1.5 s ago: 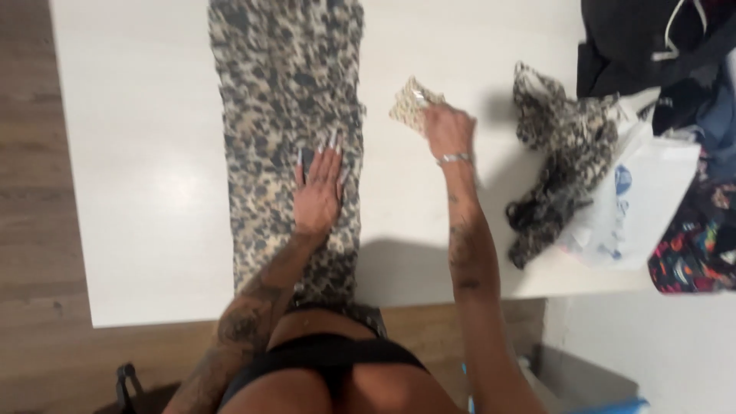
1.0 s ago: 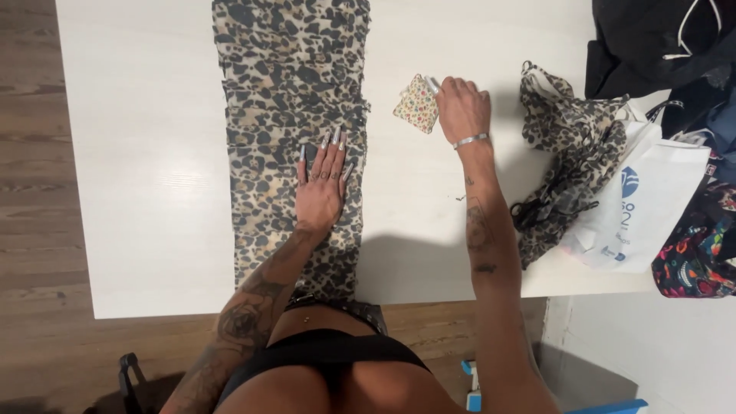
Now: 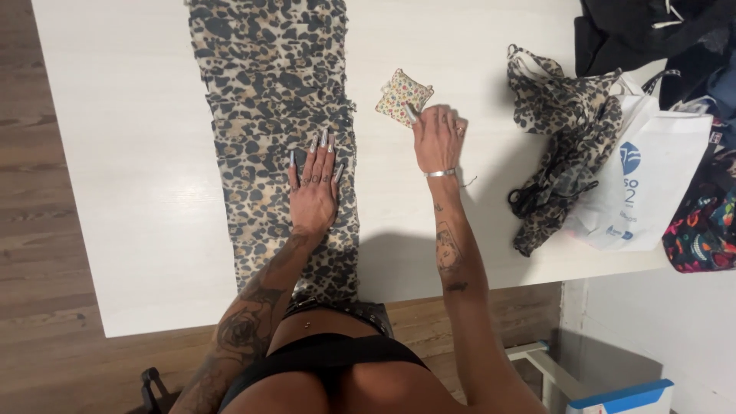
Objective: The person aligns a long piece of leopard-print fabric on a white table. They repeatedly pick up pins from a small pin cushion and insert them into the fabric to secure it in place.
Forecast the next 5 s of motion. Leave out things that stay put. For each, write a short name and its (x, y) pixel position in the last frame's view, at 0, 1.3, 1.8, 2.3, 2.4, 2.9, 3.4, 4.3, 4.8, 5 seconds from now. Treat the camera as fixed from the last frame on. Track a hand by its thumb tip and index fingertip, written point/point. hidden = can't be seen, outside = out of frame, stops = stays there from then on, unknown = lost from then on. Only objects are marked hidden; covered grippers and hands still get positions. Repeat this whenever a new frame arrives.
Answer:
small floral pin cushion: (405, 98) (412, 80) (414, 79) (415, 75) (414, 75) (415, 72) (403, 100) (396, 109) (401, 92) (401, 92)
right hand: (413, 117)/(425, 119) (451, 83)/(453, 84) (416, 89)/(425, 73) (418, 86)/(432, 63) (416, 90)/(431, 68) (414, 85)/(430, 70) (432, 101)/(430, 60) (404, 99)/(418, 92) (461, 97)/(460, 96) (418, 132)/(417, 123)

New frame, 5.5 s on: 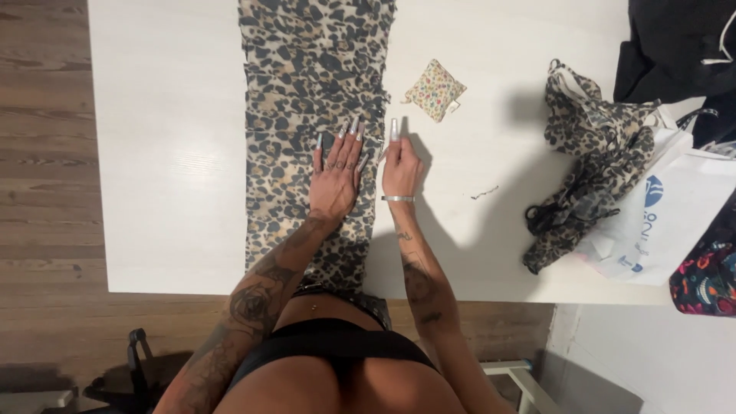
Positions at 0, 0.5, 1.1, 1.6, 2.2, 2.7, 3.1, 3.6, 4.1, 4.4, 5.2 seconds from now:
left hand: (360, 164)/(361, 136) (360, 166)/(361, 139) (361, 167)/(362, 140) (359, 165)/(357, 136) (362, 165)/(356, 138) (360, 165)/(357, 140) (363, 163)/(361, 143) (351, 167)/(349, 137) (335, 167)/(328, 134) (330, 172)/(329, 140) (221, 270)/(198, 251)
right hand: (396, 140)/(394, 153) (388, 135)/(388, 150) (372, 133)/(377, 148) (379, 132)/(382, 151) (376, 132)/(374, 147) (375, 130)/(371, 145) (363, 131)/(372, 151) (383, 161)/(390, 131) (359, 167)/(383, 129) (352, 172)/(377, 133) (382, 267)/(399, 256)

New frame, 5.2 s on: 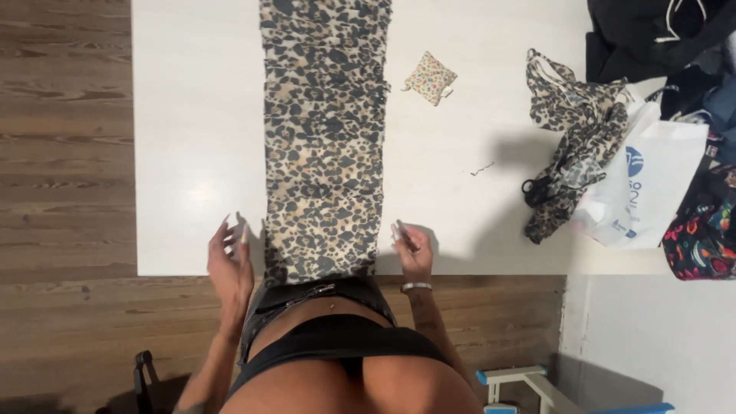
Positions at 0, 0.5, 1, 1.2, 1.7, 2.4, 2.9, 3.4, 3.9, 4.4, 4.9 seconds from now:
left hand: (248, 240)/(227, 222) (279, 182)/(272, 177) (280, 186)/(276, 188) (281, 178)/(271, 173) (271, 183)/(272, 184) (272, 173)/(270, 166) (273, 181)/(269, 175) (276, 172)/(273, 163) (270, 162)/(268, 154) (278, 177)/(274, 177) (276, 176)/(274, 172)
right hand: (394, 238)/(408, 228) (372, 182)/(382, 178) (380, 188)/(385, 180) (380, 190)/(387, 183) (380, 192)/(387, 186) (380, 179)/(388, 173) (378, 190)/(387, 181) (383, 180)/(391, 169) (381, 174)/(387, 164) (379, 187)/(386, 179) (384, 184)/(388, 176)

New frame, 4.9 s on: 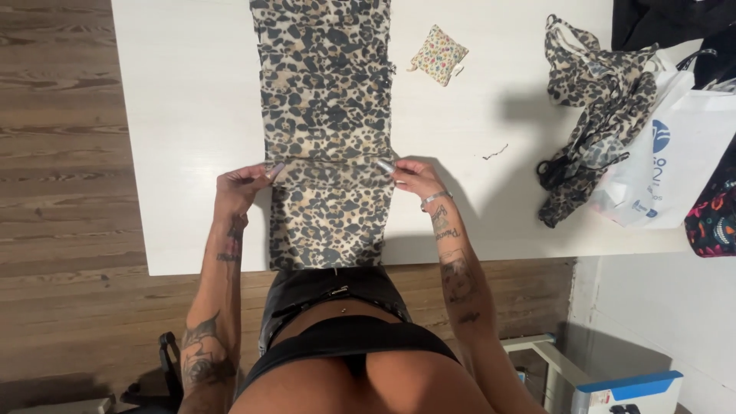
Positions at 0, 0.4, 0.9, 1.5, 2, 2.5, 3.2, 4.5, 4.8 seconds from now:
long leopard-print fabric strip: (328, 133) (329, 135) (329, 132) (327, 133) (327, 133) (327, 132) (325, 130) (328, 102) (328, 102)
left hand: (277, 174)/(274, 170) (279, 145)/(272, 138) (270, 135)/(258, 125) (266, 156)/(255, 146) (267, 142)/(256, 131) (273, 128)/(261, 119) (260, 136)/(236, 125) (367, 158)/(372, 131) (365, 157)/(370, 129)
right hand: (391, 173)/(394, 164) (391, 143)/(396, 139) (385, 134)/(391, 126) (386, 148)/(391, 142) (390, 135)/(392, 128) (389, 128)/(393, 122) (386, 127)/(403, 126) (380, 161)/(380, 131) (373, 150)/(383, 117)

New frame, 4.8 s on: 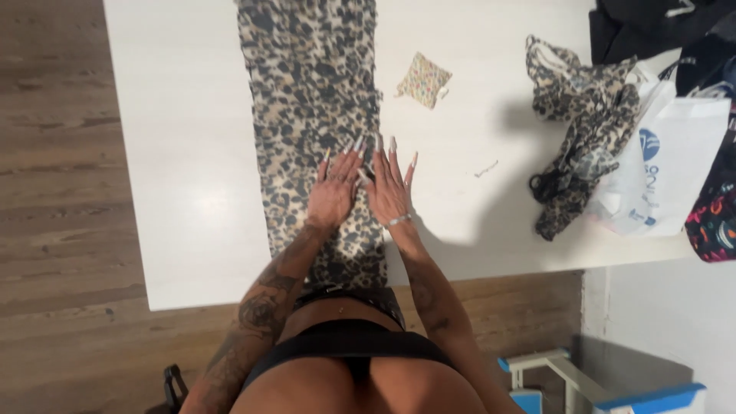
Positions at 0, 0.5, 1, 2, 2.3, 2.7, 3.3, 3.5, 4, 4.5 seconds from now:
right hand: (364, 176)/(372, 144) (455, 88)/(462, 88) (432, 77)/(439, 76) (383, 150)/(383, 163) (382, 147)/(383, 158) (381, 147)/(382, 156) (369, 148)/(372, 153) (369, 148)/(374, 157) (378, 145)/(380, 162) (365, 149)/(370, 164)

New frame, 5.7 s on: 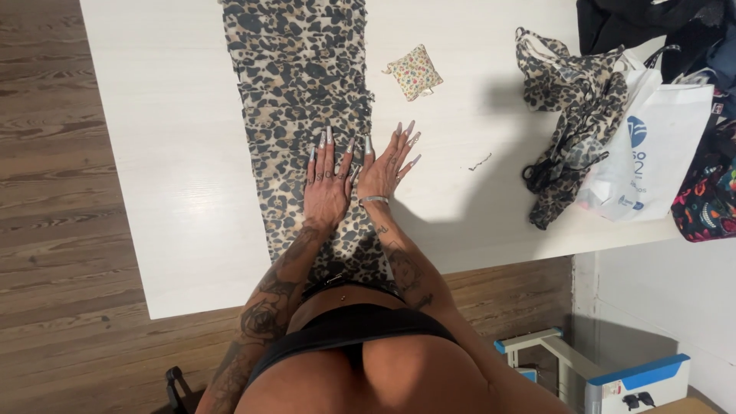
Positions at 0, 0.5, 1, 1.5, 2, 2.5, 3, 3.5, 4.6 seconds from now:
long leopard-print fabric strip: (307, 140) (307, 140) (307, 140) (307, 140) (307, 140) (307, 140) (307, 140) (319, 159) (316, 165)
left hand: (352, 175)/(352, 149) (354, 167)/(355, 139) (344, 158)/(353, 130) (340, 128)/(351, 99) (339, 81)/(353, 54) (244, 115)/(224, 83) (255, 264)/(236, 256) (272, 210)/(262, 207) (268, 235)/(253, 211)
right hand: (371, 147)/(399, 128) (376, 148)/(387, 119) (358, 153)/(371, 122) (363, 132)/(378, 100) (327, 151)/(341, 112) (410, 183)/(431, 162) (384, 241)/(402, 230) (363, 196)/(373, 188) (375, 211)/(379, 205)

